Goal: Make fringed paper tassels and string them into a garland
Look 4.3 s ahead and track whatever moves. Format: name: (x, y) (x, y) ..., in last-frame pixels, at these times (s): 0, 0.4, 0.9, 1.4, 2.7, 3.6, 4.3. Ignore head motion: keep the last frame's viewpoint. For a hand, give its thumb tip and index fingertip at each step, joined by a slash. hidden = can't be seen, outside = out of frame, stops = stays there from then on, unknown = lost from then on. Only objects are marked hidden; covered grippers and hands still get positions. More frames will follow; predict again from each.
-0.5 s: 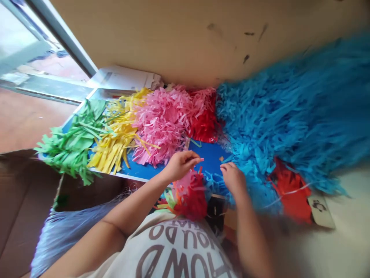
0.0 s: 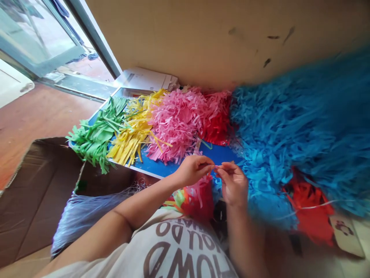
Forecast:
pink paper tassel: (198, 187) (197, 188) (198, 190) (195, 189) (212, 197) (198, 191) (199, 192)
white string: (312, 206) (312, 206) (312, 206) (312, 206) (285, 181) (209, 168) (214, 168)
left hand: (214, 167)/(214, 169) (216, 171)/(215, 171) (216, 169)/(213, 172) (221, 171)/(222, 172) (260, 191)/(252, 192) (204, 166)/(201, 164) (206, 164)/(203, 164)
right hand: (219, 169)/(222, 164) (218, 171)/(220, 169) (220, 171)/(220, 169) (225, 172)/(223, 170) (264, 181)/(259, 180) (216, 175)/(213, 174) (221, 174)/(220, 175)

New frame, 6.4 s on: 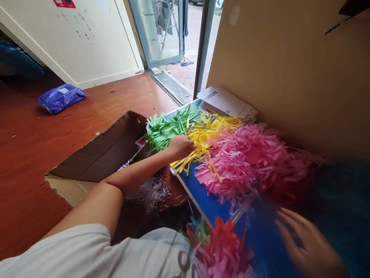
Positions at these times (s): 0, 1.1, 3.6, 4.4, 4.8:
yellow fringed paper tassel: (195, 144) (203, 140) (293, 267) (294, 254) (274, 235)
left hand: (199, 147)/(192, 149) (200, 138)/(199, 134) (280, 250)/(274, 247) (278, 242)/(295, 241) (239, 194)/(257, 190)
right hand: (267, 217)/(264, 205) (210, 141)/(205, 142) outside (297, 269)/(293, 259) (282, 268)/(279, 266)

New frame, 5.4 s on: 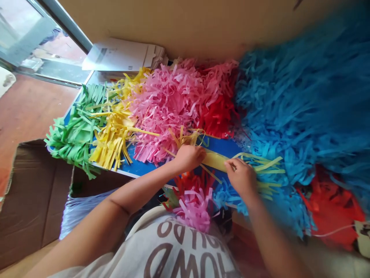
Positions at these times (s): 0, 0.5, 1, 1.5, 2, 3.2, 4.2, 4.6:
left hand: (202, 154)/(201, 155) (205, 151)/(200, 151) (206, 150)/(204, 147) (208, 166)/(207, 162) (200, 155)/(200, 154) (208, 150)/(204, 148) (202, 154)/(200, 154) (202, 151)/(197, 152)
right hand: (227, 161)/(226, 165) (227, 159)/(228, 164) (227, 159)/(230, 160) (222, 168)/(221, 170) (226, 162)/(223, 163) (231, 156)/(233, 159) (228, 161)/(228, 163) (229, 157)/(230, 161)

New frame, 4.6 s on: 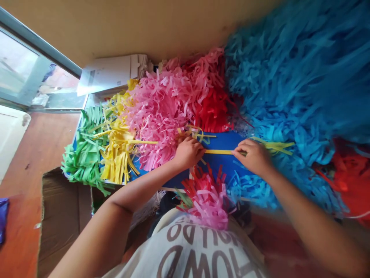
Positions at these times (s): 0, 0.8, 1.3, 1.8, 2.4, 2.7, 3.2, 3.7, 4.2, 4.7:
yellow fringed paper tassel: (219, 152) (219, 152) (217, 153) (217, 153) (215, 152) (215, 149) (207, 180) (193, 191) (182, 176) (185, 184)
left hand: (205, 150)/(200, 151) (216, 152)/(212, 153) (207, 155)/(207, 153) (205, 151)/(202, 152) (212, 157)/(213, 156) (213, 151)/(210, 152) (200, 171)/(208, 165) (198, 177)/(202, 172) (182, 155)/(185, 157) (189, 156)/(189, 160)
right hand: (233, 150)/(235, 154) (224, 149)/(226, 153) (229, 154)/(228, 155) (229, 151)/(231, 155) (220, 153)/(221, 157) (216, 148)/(218, 152) (205, 180)/(208, 170) (202, 170)/(207, 157) (234, 134)/(231, 133) (221, 145)/(218, 142)

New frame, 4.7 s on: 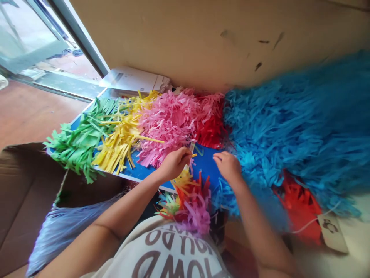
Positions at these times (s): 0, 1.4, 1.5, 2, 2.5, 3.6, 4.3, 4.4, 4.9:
yellow fringed paper tassel: (183, 176) (187, 182) (188, 180) (192, 185) (197, 184) (194, 183) (195, 186) (195, 187) (197, 192)
left hand: (192, 154)/(190, 158) (202, 171)/(205, 167) (206, 176)/(207, 169) (214, 174)/(215, 174) (219, 176)/(221, 176) (220, 177)/(220, 176) (224, 181)/(224, 181) (224, 183)/(223, 182) (216, 177)/(214, 178)
right hand: (213, 157)/(211, 154) (208, 170)/(208, 169) (207, 171)/(208, 172) (217, 173)/(217, 171) (224, 176)/(221, 174) (222, 178)/(220, 175) (226, 183)/(222, 180) (226, 183)/(222, 180) (240, 181)/(236, 177)

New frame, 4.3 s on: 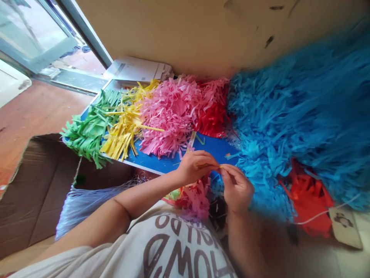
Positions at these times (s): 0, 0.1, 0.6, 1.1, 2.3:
yellow fringed paper tassel: (191, 173) (191, 173) (192, 179) (194, 172) (185, 184)
white string: (318, 215) (318, 215) (318, 215) (327, 212) (208, 167)
left hand: (219, 168)/(219, 168) (219, 169)/(219, 169) (212, 165)/(211, 165) (208, 159)/(208, 158) (201, 165)/(200, 164)
right hand: (222, 170)/(219, 168) (222, 171)/(218, 168) (238, 169)/(234, 166) outside (208, 170)/(208, 172)

